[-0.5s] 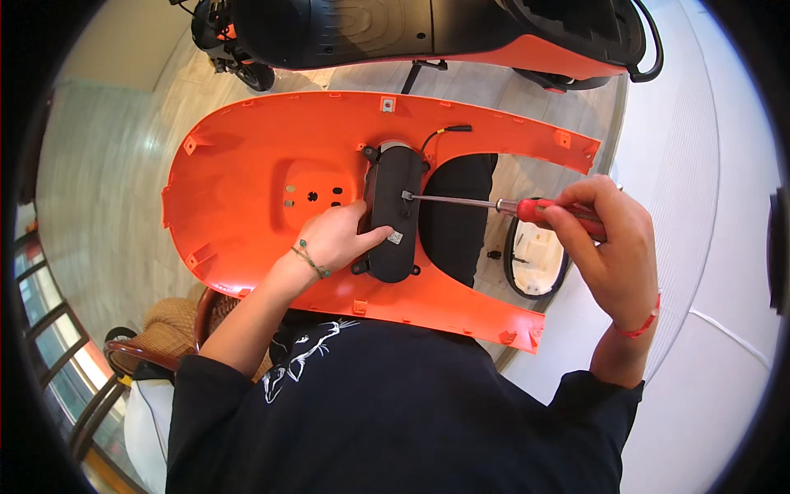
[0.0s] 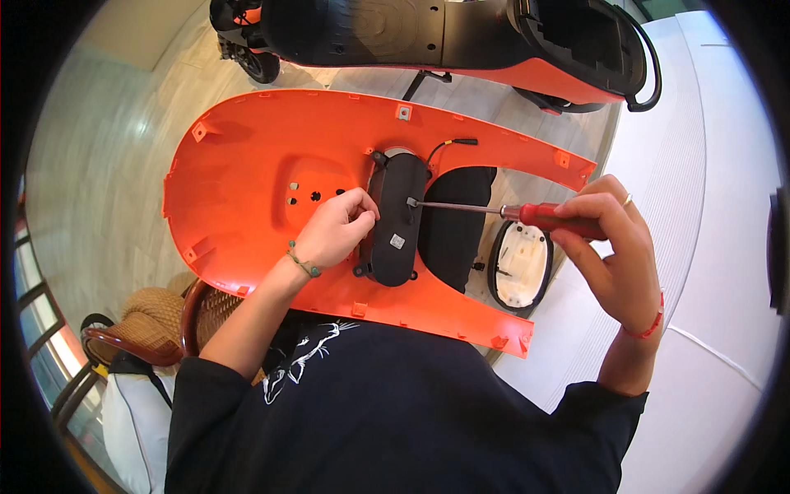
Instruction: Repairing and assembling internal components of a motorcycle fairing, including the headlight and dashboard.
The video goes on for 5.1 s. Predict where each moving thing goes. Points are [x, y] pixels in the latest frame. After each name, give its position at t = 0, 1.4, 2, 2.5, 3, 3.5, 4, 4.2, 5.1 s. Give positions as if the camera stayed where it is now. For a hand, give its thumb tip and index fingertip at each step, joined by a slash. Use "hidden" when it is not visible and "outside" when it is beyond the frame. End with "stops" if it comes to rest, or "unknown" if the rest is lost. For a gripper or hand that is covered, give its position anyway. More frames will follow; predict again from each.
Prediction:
red-handled screwdriver: [518, 214] [521, 212] [524, 224] [529, 223] [541, 229] [549, 253] [537, 259] [570, 295] [479, 233]
small metal screw: [412, 203] [410, 200] [418, 208] hidden hidden hidden [382, 193] [367, 202] hidden
left hand: [372, 214]/[370, 219] [368, 205]/[374, 209] [375, 188]/[372, 185] [407, 211]/[411, 203] [411, 208]/[411, 201] [401, 207]/[400, 199] [378, 192]/[377, 192] [361, 196]/[366, 195] [305, 262]/[313, 250]
right hand: [558, 221]/[570, 206] [565, 235]/[578, 202] [560, 233]/[578, 194] [557, 241]/[577, 197] [579, 243]/[604, 201] [596, 256]/[611, 223] [576, 262]/[586, 240] [585, 277]/[598, 263] [429, 179]/[433, 188]

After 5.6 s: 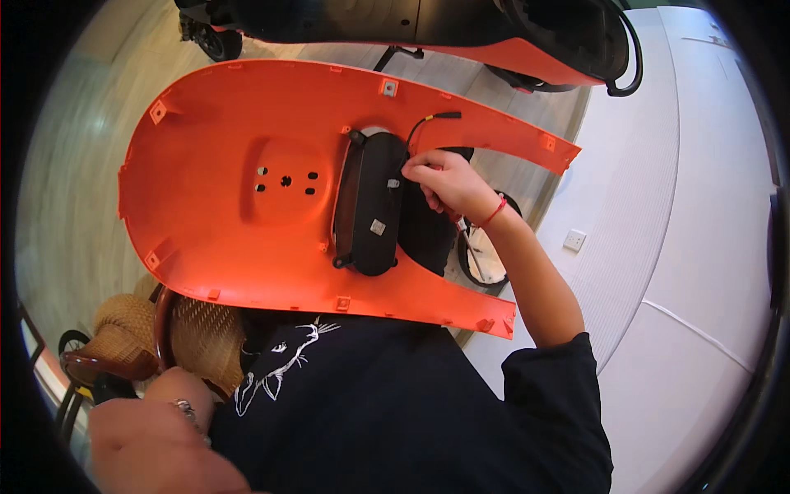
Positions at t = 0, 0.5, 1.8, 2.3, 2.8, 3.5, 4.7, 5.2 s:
red-handled screwdriver: [459, 222] [442, 222] [403, 191] [397, 193] [407, 190] [408, 186] [460, 187] [403, 187]
black headlight cable with yellow band: [416, 126] [412, 126] [367, 145] [325, 180] [328, 163] [360, 122] [389, 114] [383, 112]
left hand: outside [319, 227]/[343, 233] [357, 188]/[371, 174] [358, 185]/[370, 185] [361, 171]/[372, 175] [362, 201]/[364, 187] [342, 205]/[349, 204] [315, 206]/[326, 210]
right hand: [404, 169]/[402, 174] [397, 176]/[394, 180] [383, 196]/[380, 187] [378, 199]/[375, 186] [384, 196]/[382, 187] [387, 189]/[384, 182] [429, 183]/[427, 176] [382, 195]/[382, 174]

